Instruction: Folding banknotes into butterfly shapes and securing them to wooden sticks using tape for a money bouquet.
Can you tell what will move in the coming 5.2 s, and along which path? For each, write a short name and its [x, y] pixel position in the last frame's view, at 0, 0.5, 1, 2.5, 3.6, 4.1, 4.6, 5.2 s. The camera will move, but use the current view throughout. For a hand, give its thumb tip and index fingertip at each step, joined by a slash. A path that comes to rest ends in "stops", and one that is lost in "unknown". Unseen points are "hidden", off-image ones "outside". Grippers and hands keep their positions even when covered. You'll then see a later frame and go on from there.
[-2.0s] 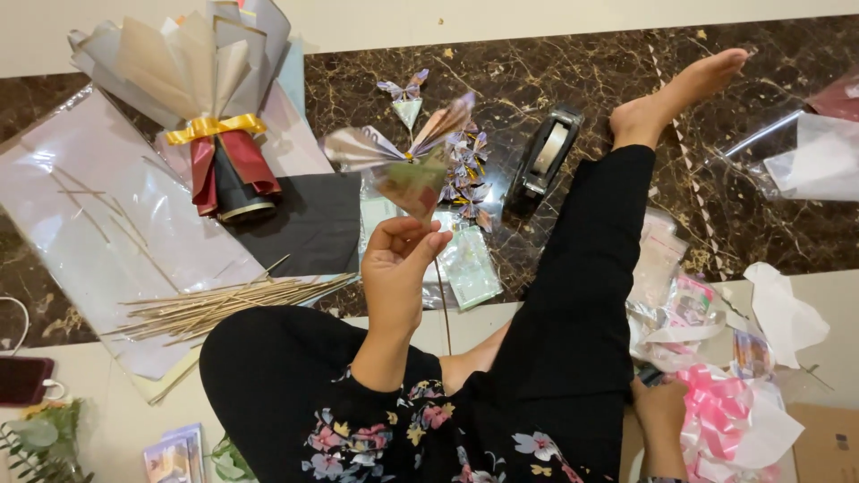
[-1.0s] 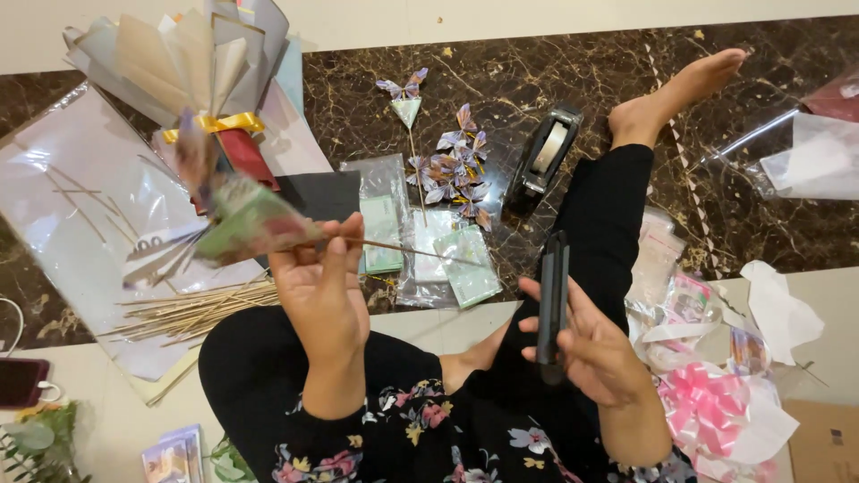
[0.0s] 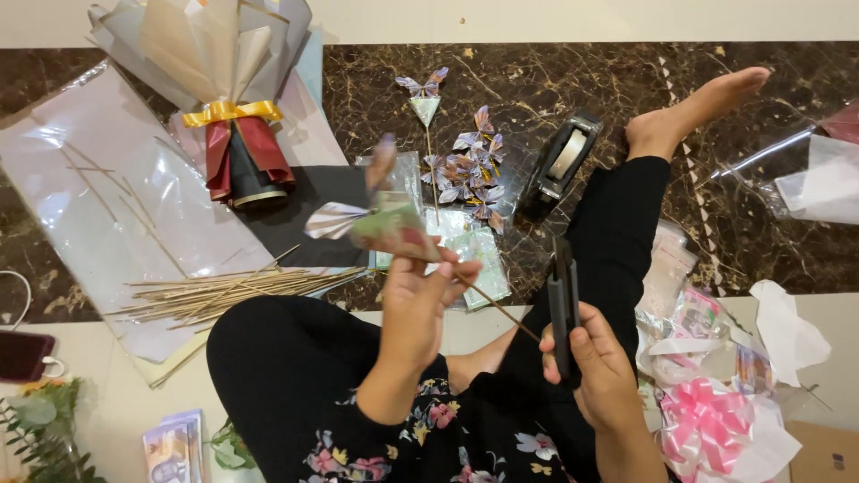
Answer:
banknote butterfly with green cone on a wooden stick: [392, 225] [427, 246] [440, 261] [440, 271] [439, 276] [443, 276] [434, 268] [430, 281]
black stapler-like hand tool: [564, 306] [539, 334] [512, 307] [508, 301] [521, 307] [534, 290] [520, 320] [504, 308]
left hand: [447, 269]/[439, 241] [458, 271]/[471, 258] [473, 288]/[476, 274] [472, 293]/[474, 283] [486, 298]/[472, 281] [489, 302]/[477, 283] [472, 292]/[471, 279] [473, 301]/[476, 286]
right hand: [581, 329]/[560, 304] [528, 342]/[519, 309] [508, 317]/[499, 278] [501, 308]/[504, 286] [497, 300]/[496, 289] [506, 284]/[507, 287] [519, 332]/[515, 282] [495, 321]/[501, 284]

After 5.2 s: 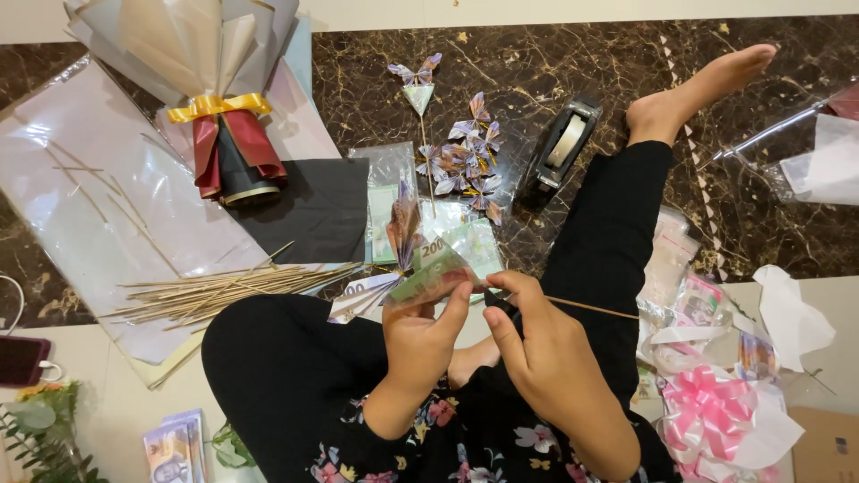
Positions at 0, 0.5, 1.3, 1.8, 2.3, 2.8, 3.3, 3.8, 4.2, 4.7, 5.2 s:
banknote butterfly with green cone on a wooden stick: [424, 275] [426, 276] [405, 319] [401, 294] [453, 226] [453, 216] [444, 206] [427, 199] [442, 186] [453, 192] [437, 212]
black stapler-like hand tool: [501, 302] [501, 301] [508, 305] [514, 307] [500, 308] [511, 269] [500, 271] [506, 270] [518, 270] [521, 267] hidden
left hand: [469, 295]/[472, 280] [471, 295]/[473, 282] [462, 298]/[451, 287] [451, 298]/[453, 284] [455, 274]/[447, 263] [463, 254]/[463, 252] [479, 250]/[410, 192] [443, 243]/[427, 232] [453, 240]/[443, 228] [463, 246]/[444, 243] [462, 253]/[432, 219]
right hand: [492, 316]/[497, 277] [491, 315]/[499, 279] [543, 271]/[547, 242] [475, 295]/[478, 277] [468, 276]/[477, 264] [483, 245]/[482, 262] [470, 248]/[465, 256] [474, 240]/[470, 244] [486, 243]/[480, 238] [479, 247]/[474, 243] [466, 242]/[469, 239]

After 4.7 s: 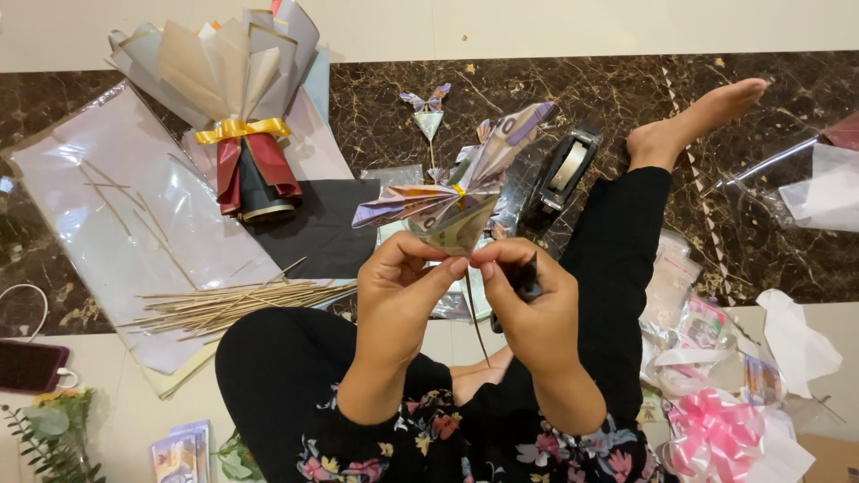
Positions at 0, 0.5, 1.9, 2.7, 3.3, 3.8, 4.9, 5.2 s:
banknote butterfly with green cone on a wooden stick: [458, 212] [442, 229] [386, 254] [393, 257] [392, 256] [381, 258] [390, 290] [379, 264]
black stapler-like hand tool: [521, 282] hidden [515, 270] [506, 290] [499, 257] [500, 252] [514, 259] [528, 266]
left hand: [466, 262]/[448, 259] [465, 267]/[437, 236] [435, 273]/[427, 265] [450, 281]/[436, 264] [453, 283]/[429, 210] [437, 268]/[429, 253] [382, 268]/[410, 241] [431, 269]/[398, 228]
right hand: [482, 263]/[477, 259] [468, 257]/[471, 254] [470, 260]/[470, 261] [456, 274]/[452, 271] [461, 261]/[463, 260] [463, 260]/[463, 258] [479, 253]/[477, 251] [485, 256]/[484, 253]

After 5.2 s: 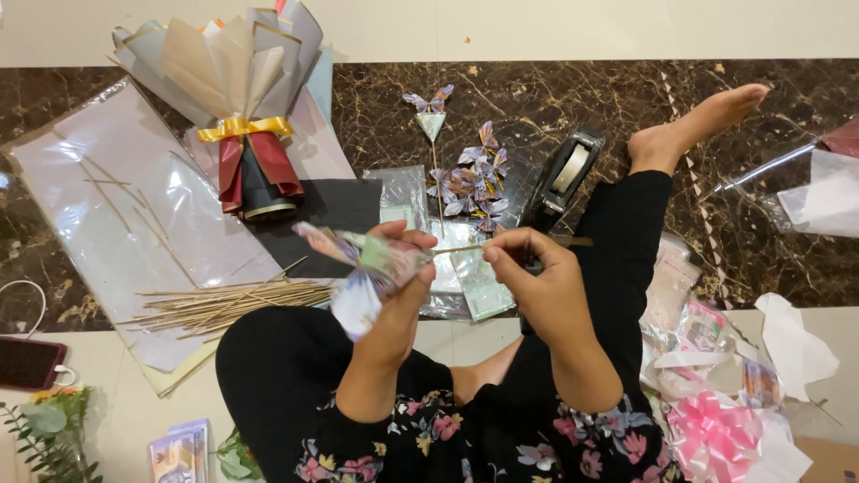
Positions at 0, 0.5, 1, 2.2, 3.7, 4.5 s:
banknote butterfly with green cone on a wooden stick: [383, 262] [371, 259] [349, 260] [326, 245] [317, 247] [308, 245]
black stapler-like hand tool: [530, 266] [652, 373] [672, 417] [640, 331] [635, 291] [671, 263]
left hand: [435, 267]/[402, 226] [425, 266]/[392, 224] [399, 269]/[365, 228] [373, 251]/[343, 220] [363, 250]/[329, 222] [360, 250]/[326, 222]
right hand: [488, 255]/[487, 252] [643, 321]/[646, 314] [663, 363]/[663, 364] [651, 279]/[648, 279] [642, 265]/[640, 264] [659, 260]/[662, 259]

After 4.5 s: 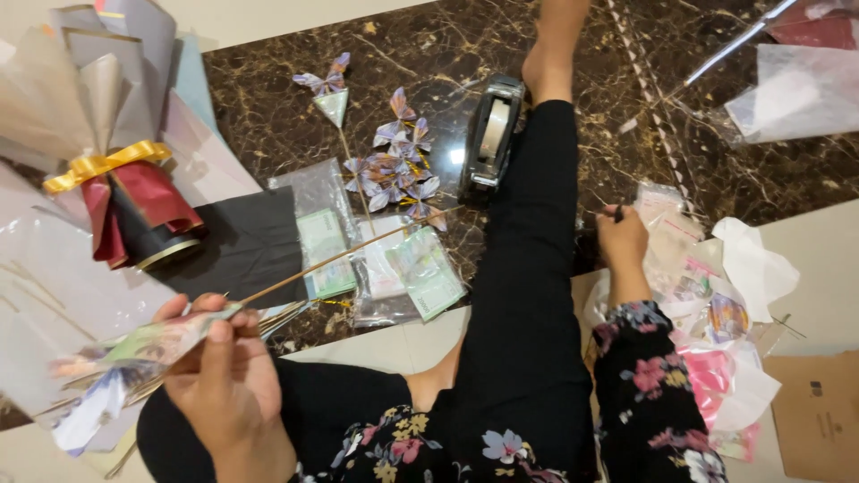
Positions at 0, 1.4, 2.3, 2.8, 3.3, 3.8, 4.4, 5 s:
banknote butterfly with green cone on a wooden stick: [150, 343] [219, 372] [262, 355] [266, 339] [281, 247] [307, 234] [303, 212] [302, 214]
black stapler-like hand tool: [616, 217] hidden hidden hidden outside outside outside outside
left hand: [222, 329]/[176, 302] [280, 390]/[256, 323] [373, 379]/[339, 317] [362, 374]/[352, 341] [334, 328]/[324, 317] [351, 326]/[342, 306] [325, 310]/[323, 282] [317, 302]/[309, 265]
right hand: [603, 218]/[607, 214] [405, 345]/[401, 335] [386, 363]/[387, 353] [366, 369]/[365, 362] [339, 337]/[339, 351] [351, 328]/[351, 342] [365, 325]/[356, 333] [363, 327]/[355, 336]

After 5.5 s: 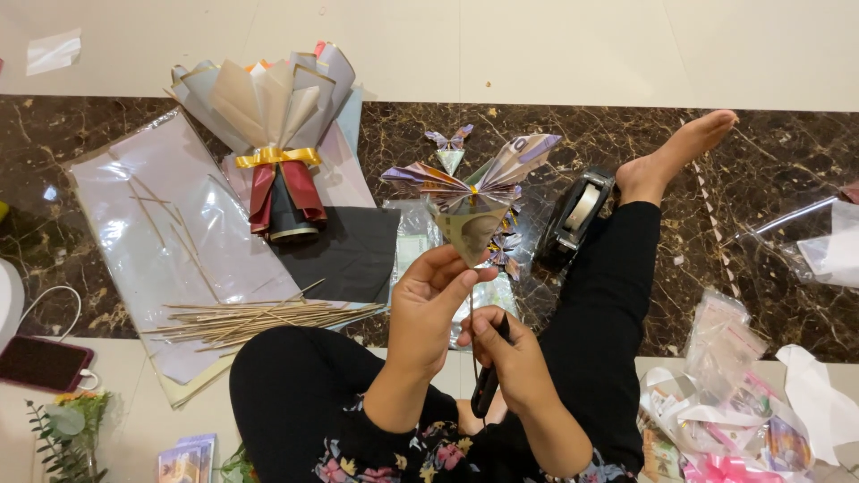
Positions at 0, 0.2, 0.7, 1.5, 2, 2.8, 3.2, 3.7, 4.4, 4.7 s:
banknote butterfly with green cone on a wooden stick: [471, 215] [475, 214] [475, 211] [425, 164] [433, 179] [451, 202] [451, 202] [454, 202] [471, 208] [483, 217]
black stapler-like hand tool: [489, 366] [492, 366] [514, 369] [562, 312] [533, 324] [520, 305] stops
small piece of clear tape: hidden hidden hidden hidden hidden hidden hidden hidden [535, 247] [488, 278]
left hand: [471, 281]/[464, 252] [472, 283]/[461, 253] [473, 282]/[464, 253] [435, 230]/[429, 202] [436, 236]/[430, 216] [450, 267]/[444, 245] [449, 268]/[444, 247] [452, 268]/[447, 247] [463, 279]/[459, 257] [468, 290]/[467, 268]
right hand: [479, 320]/[468, 326] [479, 318]/[470, 325] [493, 318]/[485, 298] [549, 327]/[543, 323] [518, 323]/[514, 326] [575, 243]/[583, 236] [569, 241]/[591, 232] [562, 251]/[580, 251] [535, 255]/[535, 253] [500, 283]/[491, 280]

